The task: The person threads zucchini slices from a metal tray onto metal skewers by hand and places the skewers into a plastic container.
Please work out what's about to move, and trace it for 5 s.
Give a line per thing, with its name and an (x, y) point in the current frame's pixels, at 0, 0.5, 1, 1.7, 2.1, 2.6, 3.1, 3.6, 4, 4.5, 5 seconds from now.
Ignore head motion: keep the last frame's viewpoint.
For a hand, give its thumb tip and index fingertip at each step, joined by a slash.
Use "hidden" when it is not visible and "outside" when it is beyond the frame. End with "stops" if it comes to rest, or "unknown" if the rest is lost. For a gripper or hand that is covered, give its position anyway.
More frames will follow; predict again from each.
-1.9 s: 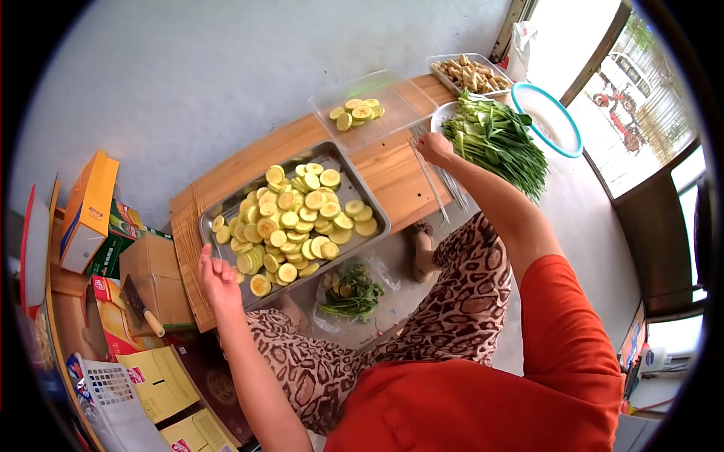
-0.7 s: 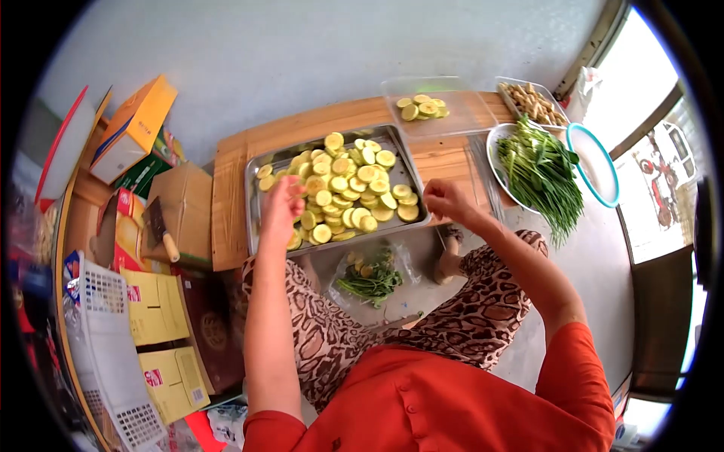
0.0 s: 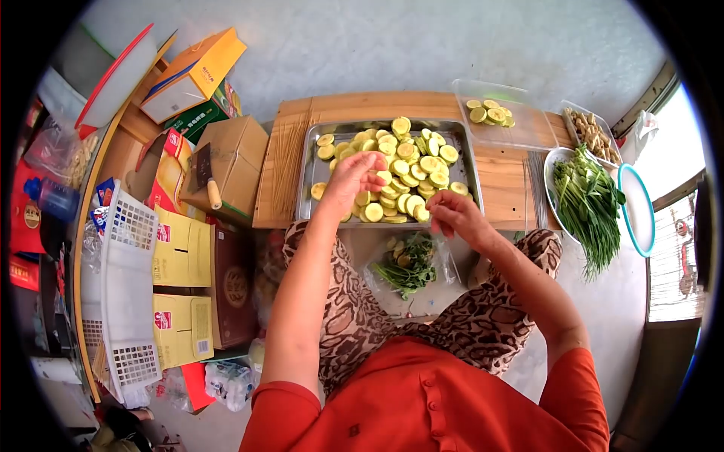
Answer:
metal skewer: (441, 228) (474, 220) (468, 220) (409, 203) (394, 214) (395, 214) (390, 215) (391, 212) (391, 207) (388, 203) (379, 206)
zucchini slice: (344, 210) (344, 210) (347, 209) (334, 144) (337, 152) (341, 152) (342, 154) (350, 155) (362, 159) (360, 160) (342, 156)
left hand: (373, 154)/(382, 158) (340, 167)/(339, 171) (352, 217)/(336, 196) (321, 139)/(345, 131) (320, 147)/(351, 139) (321, 147)/(356, 142) (330, 148)/(356, 142) (336, 147)/(364, 146) (345, 149)/(375, 151) (347, 150)/(374, 150) (328, 150)/(354, 143)
right hand: (434, 209)/(431, 212) (462, 191)/(459, 199) (455, 197)/(452, 203) (412, 202)/(406, 206) (402, 214)/(398, 218) (398, 218)/(394, 222) (396, 215)/(390, 221) (396, 213)/(389, 222) (394, 205)/(387, 212) (389, 202)/(383, 206) (386, 209)/(378, 216)

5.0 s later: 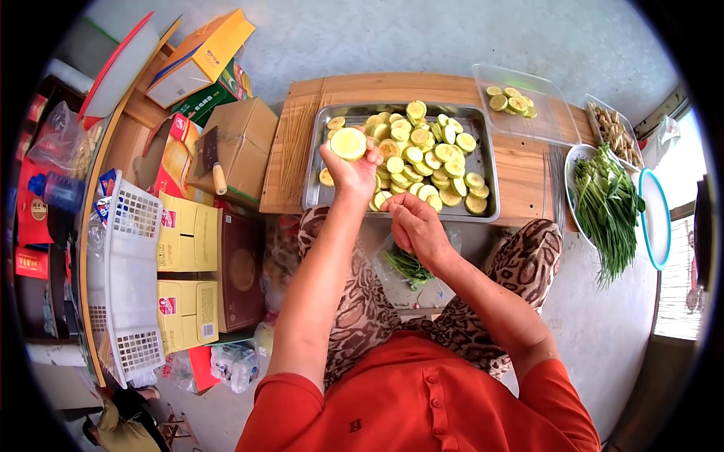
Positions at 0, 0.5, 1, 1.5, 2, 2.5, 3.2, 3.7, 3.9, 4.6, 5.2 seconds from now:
metal skewer: (386, 200) (394, 194) (414, 189) (478, 185) (489, 192) (485, 199) (426, 210) (420, 205) (417, 205) (412, 203) (411, 202)
zucchini slice: (348, 144) (365, 146) (396, 149) (468, 130) (482, 134) (474, 143) (407, 179) (403, 178) (400, 178) stops
zucchini slice: hidden hidden hidden (361, 172) (361, 172) (358, 172) (370, 132) (369, 134) (369, 136) stops
left hand: (334, 136)/(362, 130) (349, 138)/(379, 136) (364, 138)/(405, 135) (334, 138)/(345, 135) (346, 128)/(346, 129) (356, 172)/(338, 158) (349, 128)/(375, 126) (350, 129)/(379, 126) (350, 129)/(378, 127) (349, 130)/(377, 127) (355, 132)/(382, 129)
right hand: (394, 203)/(385, 210) (395, 195)/(386, 200) (412, 178)/(403, 184) (478, 161)/(467, 165) (492, 164)/(482, 168) (486, 171)/(476, 179) (428, 209)/(423, 214) (424, 207)/(418, 213) (420, 208)/(415, 214) (419, 205)/(411, 213) (416, 205)/(409, 211)

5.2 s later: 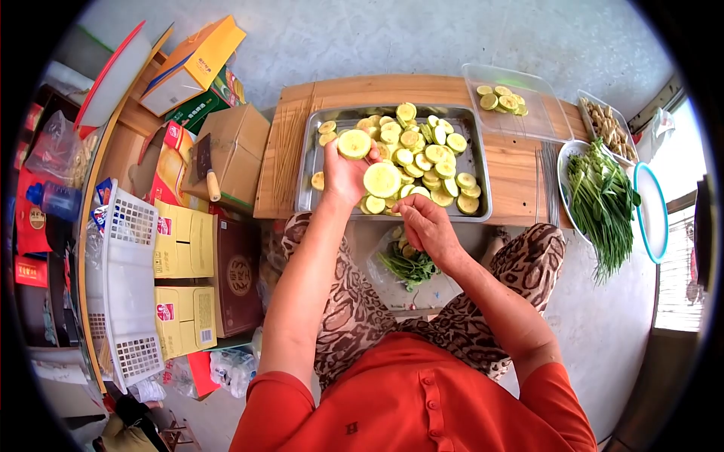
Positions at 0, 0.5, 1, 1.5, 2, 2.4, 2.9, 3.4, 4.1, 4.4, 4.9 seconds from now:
metal skewer: (398, 205) (395, 200) (389, 205) (395, 201) (384, 203) (420, 182) (537, 128) (530, 114) hidden hidden hidden
zucchini slice: (382, 180) (377, 173) (372, 172) (383, 177) (353, 166) (384, 148) (517, 104) (530, 109) stops
zucchini slice: (354, 144) (357, 146) (349, 146) (362, 150) (329, 145) (361, 129) (508, 90) (523, 99) stops
metal skewer: hidden hidden hidden hidden hidden (541, 191) (541, 191) (541, 191) (541, 191) (543, 195) (548, 207)
left hand: (342, 136)/(368, 132) (346, 138)/(371, 133) (339, 140)/(360, 134) (349, 143)/(374, 138) (315, 140)/(338, 128) (308, 141)/(337, 134) (317, 135)/(343, 129) (331, 128)/(354, 128) (334, 137)/(348, 140) (333, 140)/(349, 147) (345, 141)/(359, 147)
right hand: (404, 207)/(397, 213) (397, 199)/(390, 206) (392, 210)/(384, 214) (391, 200)/(384, 207) (396, 212)/(394, 217) (431, 197)/(425, 200) (538, 137)/(532, 140) (538, 118)/(536, 121) (544, 203)/(547, 203) (542, 204)/(541, 206) (551, 206)/(552, 209)

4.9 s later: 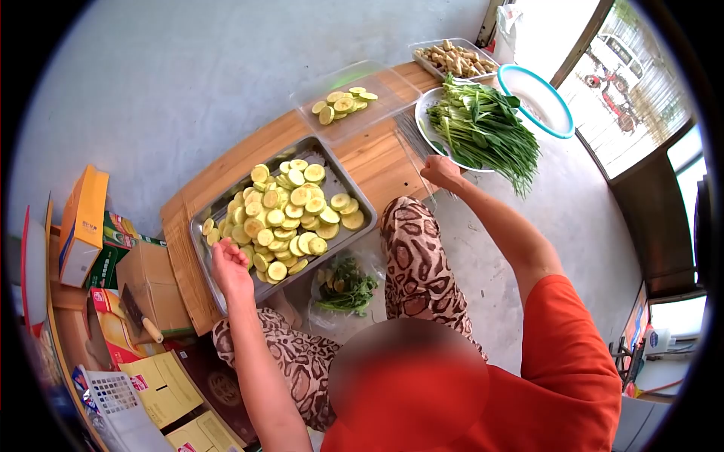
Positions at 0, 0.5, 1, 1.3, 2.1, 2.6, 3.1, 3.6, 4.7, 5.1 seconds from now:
metal skewer: (422, 176) (338, 246) (300, 272) (335, 233) (338, 236) (298, 262) (286, 283) (284, 284) (277, 277) (276, 274)
zucchini slice: hidden hidden hidden hidden (301, 253) (240, 232) (230, 240) (229, 240) (240, 237) (243, 236)
left hand: (214, 242)/(228, 240) (222, 233)/(245, 226) (252, 234)/(267, 234) (294, 246)/(293, 238) (305, 248)/(300, 245) (222, 230)/(240, 220) (212, 240)/(232, 225) (211, 240)/(231, 225) (221, 234)/(242, 221) (225, 232)/(246, 221)
right hand: (428, 170)/(431, 172) (330, 223)/(335, 227) (280, 247)/(279, 250) (318, 196)/(317, 201) (321, 210)/(318, 218) (305, 247)/(305, 258) (297, 274)/(296, 284) (298, 275)/(297, 285) (289, 271)/(288, 282) (285, 268)/(283, 278)

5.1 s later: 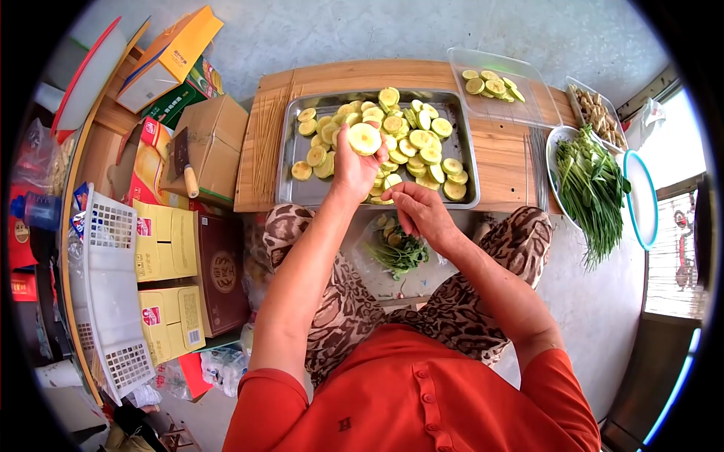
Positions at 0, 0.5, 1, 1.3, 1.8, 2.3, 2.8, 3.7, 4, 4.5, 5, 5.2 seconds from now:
metal skewer: (394, 193) (402, 192) (414, 184) (445, 172) (457, 174) (458, 180) (449, 180) (455, 173) (454, 170) (438, 170) (425, 176) (410, 190)
zucchini slice: (363, 139) (384, 149) (401, 140) (438, 126) (454, 127) (454, 132) (442, 136) (450, 127) (449, 127) (430, 131) (413, 142) (393, 155)
zucchini slice: hidden hidden hidden hidden hidden hidden hidden hidden hidden (347, 111) (335, 97) (327, 97)
left hand: (346, 124)/(376, 127) (367, 131)/(397, 138) (340, 122)/(372, 122) (331, 129)/(338, 128) (329, 139)/(331, 135) (395, 188)/(394, 171) (401, 192)/(397, 183) (376, 131)/(372, 132) (339, 127)/(336, 118) (352, 127)/(347, 117) (326, 92)/(333, 95) (310, 91)/(330, 92)
right hand: (395, 194)/(385, 201) (394, 180)/(388, 189) (407, 171)/(399, 175) (438, 157)/(426, 161) (454, 157)/(443, 163) (457, 162)/(443, 168) (446, 166)/(433, 171) (452, 156)/(441, 163) (453, 156)/(440, 161) (435, 157)/(423, 163) (422, 168)/(412, 175) (408, 184)/(399, 192)

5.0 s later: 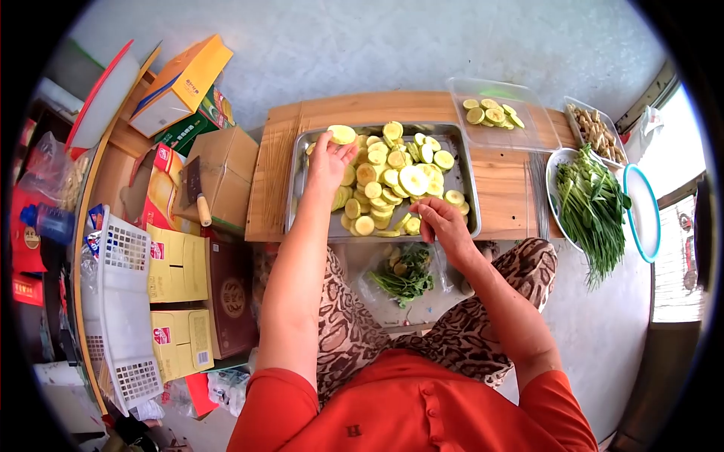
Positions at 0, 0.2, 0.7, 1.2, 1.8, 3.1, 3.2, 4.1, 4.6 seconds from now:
metal skewer: (425, 212) (411, 226) (400, 229) (397, 225) (397, 223) (396, 222) (397, 223) (398, 211) (386, 219)
zucchini slice: (414, 180) (395, 193) (383, 200) (381, 198) (381, 196) (381, 196) (381, 197) (385, 184) (371, 192)
zucchini slice: (340, 134) (333, 136) (342, 144) (347, 146) (347, 146) (347, 146) (348, 145) (368, 154) (351, 161)
left hand: (332, 131)/(339, 133) (317, 130)/(336, 130) (324, 138)/(351, 130) (330, 139)/(356, 131) (330, 138)/(355, 131) (331, 139)/(354, 132) (330, 139)/(354, 131) (354, 143)/(377, 142) (338, 152)/(363, 145)
right hand: (423, 205)/(413, 212) (408, 221)/(401, 228) (400, 229)/(390, 236) (396, 225)/(387, 232) (396, 224)/(387, 231) (395, 223)/(387, 230) (395, 224)/(387, 230) (397, 211)/(388, 215) (384, 222)/(376, 225)

